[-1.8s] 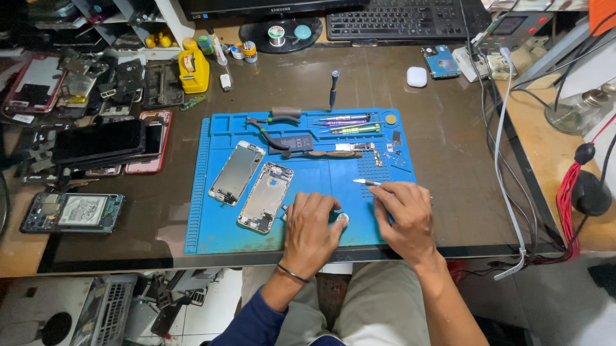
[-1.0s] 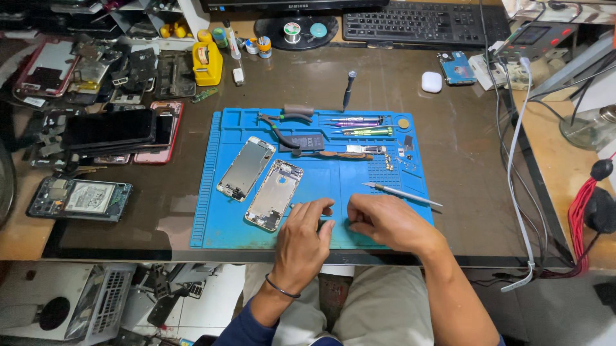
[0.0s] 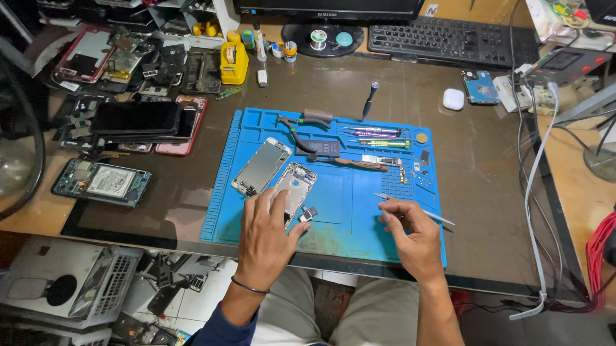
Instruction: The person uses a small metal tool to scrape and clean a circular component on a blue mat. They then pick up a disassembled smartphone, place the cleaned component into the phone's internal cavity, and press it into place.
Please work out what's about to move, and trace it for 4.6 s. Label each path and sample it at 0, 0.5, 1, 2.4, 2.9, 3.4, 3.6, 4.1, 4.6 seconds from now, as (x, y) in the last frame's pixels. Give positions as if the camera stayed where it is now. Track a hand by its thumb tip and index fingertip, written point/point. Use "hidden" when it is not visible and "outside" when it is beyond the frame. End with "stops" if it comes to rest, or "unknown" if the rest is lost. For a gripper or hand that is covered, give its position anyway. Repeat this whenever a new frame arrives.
small round component: (382, 218) (380, 221) (382, 221) (385, 209) (391, 207) (387, 208) (372, 213) (360, 212) (339, 208)
gold smartphone rear housing: (291, 192) (290, 188) (287, 196) (322, 199) (341, 218) (344, 226) stops
small black flex cable part: (307, 213) (311, 211) hidden (256, 165) stops
left hand: (307, 225)/(286, 192) (309, 223)/(307, 209) (253, 169)/(265, 151) (305, 205)/(307, 169) (339, 235)/(317, 191) (313, 237)/(319, 202) (340, 225)/(343, 205) (357, 215)/(356, 208) (328, 209)/(334, 205)
right hand: (388, 212)/(384, 208) (382, 217)/(379, 212) (382, 214)/(379, 207) (389, 212)/(393, 205) (394, 213)/(399, 204) (392, 214)/(392, 205) (378, 219)/(384, 197) (365, 219)/(367, 202) (347, 216)/(346, 210)

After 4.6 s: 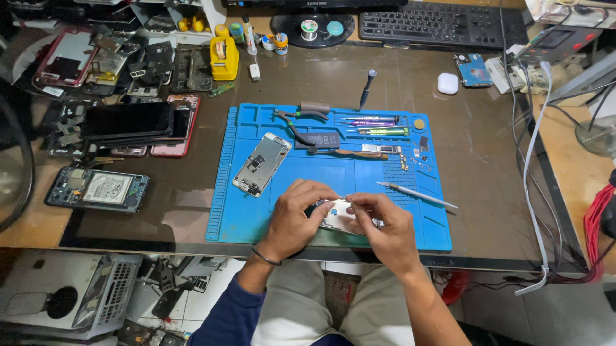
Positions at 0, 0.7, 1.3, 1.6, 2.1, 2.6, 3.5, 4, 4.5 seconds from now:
left hand: (333, 202)/(340, 198) (321, 231)/(321, 195) (323, 230)/(320, 200) stops
right hand: (353, 208)/(351, 201) (336, 206)/(337, 209) (336, 211)/(335, 212) (338, 216)/(334, 217) (346, 218)/(334, 218) (348, 219)/(335, 220) (344, 220)/(330, 220) (354, 217)/(338, 216) (348, 216)/(331, 212)

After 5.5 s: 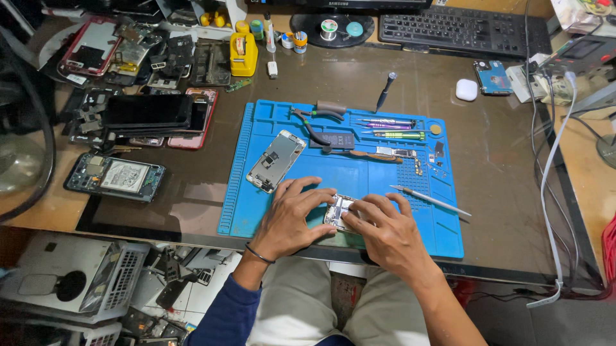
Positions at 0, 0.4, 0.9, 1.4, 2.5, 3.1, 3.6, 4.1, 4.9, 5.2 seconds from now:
left hand: (335, 231)/(334, 203) (336, 229)/(339, 209) (337, 229)/(343, 213) (338, 229)/(343, 214) (338, 231)/(344, 215) (343, 224)/(344, 210) (336, 222)/(344, 208) (334, 232)/(347, 216) stops
right hand: (360, 221)/(343, 217) (365, 224)/(343, 217) (376, 220)/(359, 217) (359, 221)/(350, 218) (360, 218)/(359, 215) (377, 218)/(362, 220) (378, 224)/(356, 224) (377, 231)/(356, 225) (382, 234)/(378, 202) (381, 235)/(382, 200)

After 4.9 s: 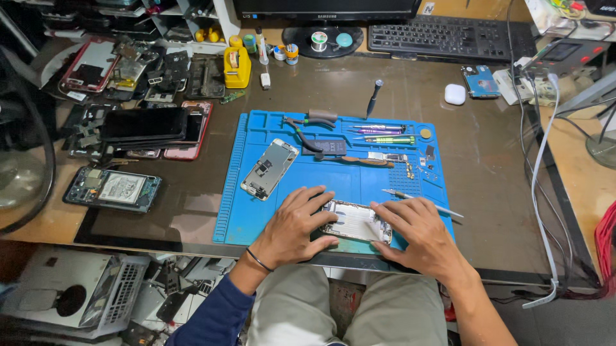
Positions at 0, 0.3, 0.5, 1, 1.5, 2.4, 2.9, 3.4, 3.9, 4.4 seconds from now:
gold smartphone rear housing: (355, 221) (358, 221) (358, 220) (363, 210) (366, 207) (362, 208) (368, 211) (356, 220) (353, 215) (354, 212)
left hand: (336, 241)/(337, 219) (337, 239)/(340, 218) (339, 235)/(342, 217) (344, 209)/(341, 206) (342, 217)/(346, 206) (352, 208)/(346, 200) (354, 213)/(349, 210) (339, 232)/(345, 223) (340, 234)/(339, 215) (342, 230)/(339, 210)
right hand: (376, 239)/(370, 207) (374, 240)/(374, 204) (375, 238)/(374, 208) (385, 220)/(373, 213) (390, 207)/(385, 195) (385, 211)/(385, 193) (393, 216)/(391, 199) (387, 223)/(380, 229) (383, 224)/(380, 226) (397, 209)/(398, 206)

